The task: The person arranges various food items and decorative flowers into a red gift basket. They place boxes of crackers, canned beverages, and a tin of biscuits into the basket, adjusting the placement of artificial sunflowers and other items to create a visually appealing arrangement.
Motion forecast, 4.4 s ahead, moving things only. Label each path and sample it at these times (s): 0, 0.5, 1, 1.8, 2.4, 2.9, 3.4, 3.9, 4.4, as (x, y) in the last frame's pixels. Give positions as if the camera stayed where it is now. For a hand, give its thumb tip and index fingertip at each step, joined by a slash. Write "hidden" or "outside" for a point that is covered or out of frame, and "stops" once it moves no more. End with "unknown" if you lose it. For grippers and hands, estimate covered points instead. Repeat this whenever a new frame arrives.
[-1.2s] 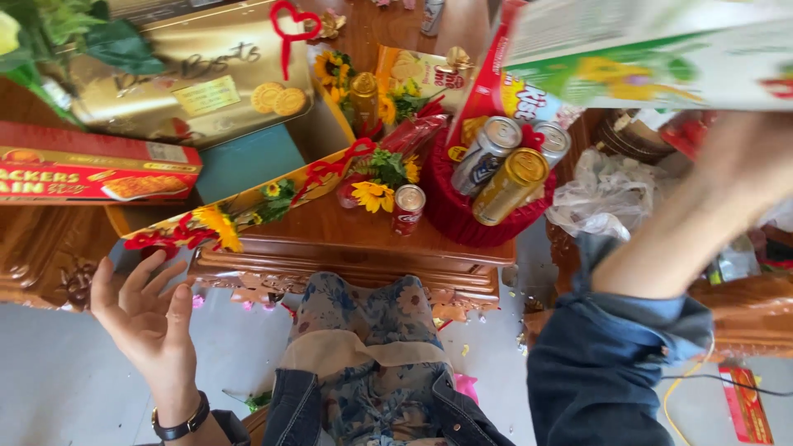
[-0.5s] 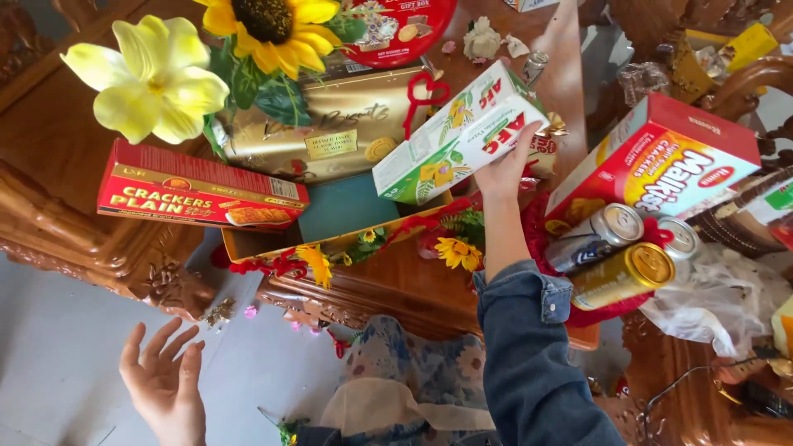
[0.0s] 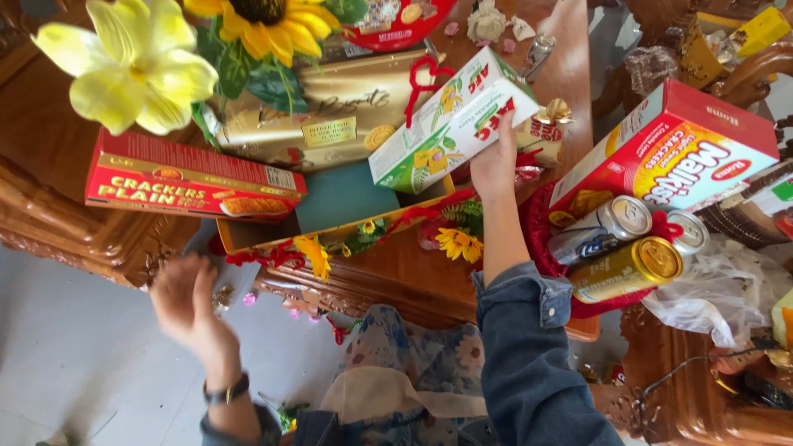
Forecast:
white and green AFC cracker box: (454, 121) (456, 124) (453, 123) (463, 141) stops
red Roma Malkist cracker box: (663, 156) (663, 156) (663, 156) (663, 156) (677, 157) (663, 159) (530, 158) (357, 155) (329, 138)
left hand: (208, 271)/(179, 268) (234, 162)/(133, 205) (246, 166)/(159, 194) (481, 211)/(418, 187) (687, 155)/(702, 102) (667, 139)/(688, 83) unknown
right hand: (506, 114)/(498, 97) (416, 133)/(496, 137) (415, 134)/(499, 136) outside (599, 260)/(636, 218) (601, 263)/(635, 218) (606, 264)/(629, 214) (619, 275)/(628, 233) (404, 212)/(422, 159)

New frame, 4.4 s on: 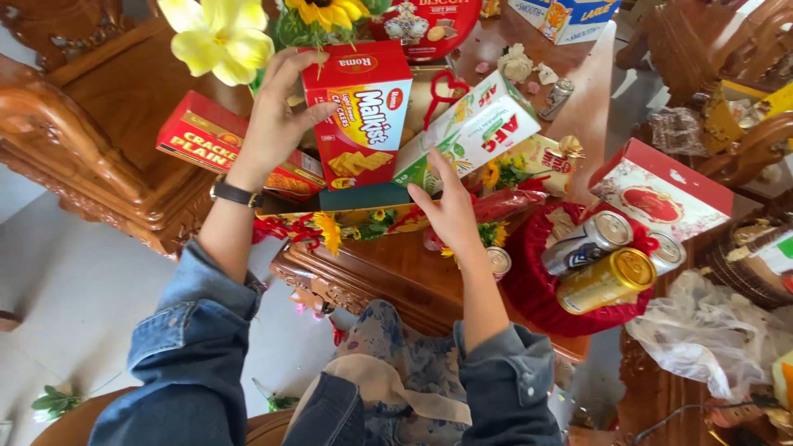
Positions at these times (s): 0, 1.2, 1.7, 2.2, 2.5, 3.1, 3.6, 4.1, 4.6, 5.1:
long red Crackers Plain box: (223, 142) (246, 138) (245, 142) (243, 144) (241, 141) (238, 140) (248, 152) stops
left hand: (328, 103)/(326, 64) (290, 136)/(194, 146) (297, 154)/(220, 155) (296, 159)/(225, 157) (298, 158)/(225, 155) (321, 182)/(249, 158) (397, 203)/(390, 193) (407, 210)/(404, 197) (532, 204)/(540, 199) (494, 193)/(473, 181)
right hand: (412, 187)/(434, 147) (375, 152)/(421, 99) (349, 190)/(354, 189) (343, 190)/(350, 191) (340, 190)/(349, 192) (357, 189)/(364, 190) (407, 237)/(412, 219) (463, 324)/(466, 308) (485, 369)/(485, 354) (499, 326)/(499, 310)

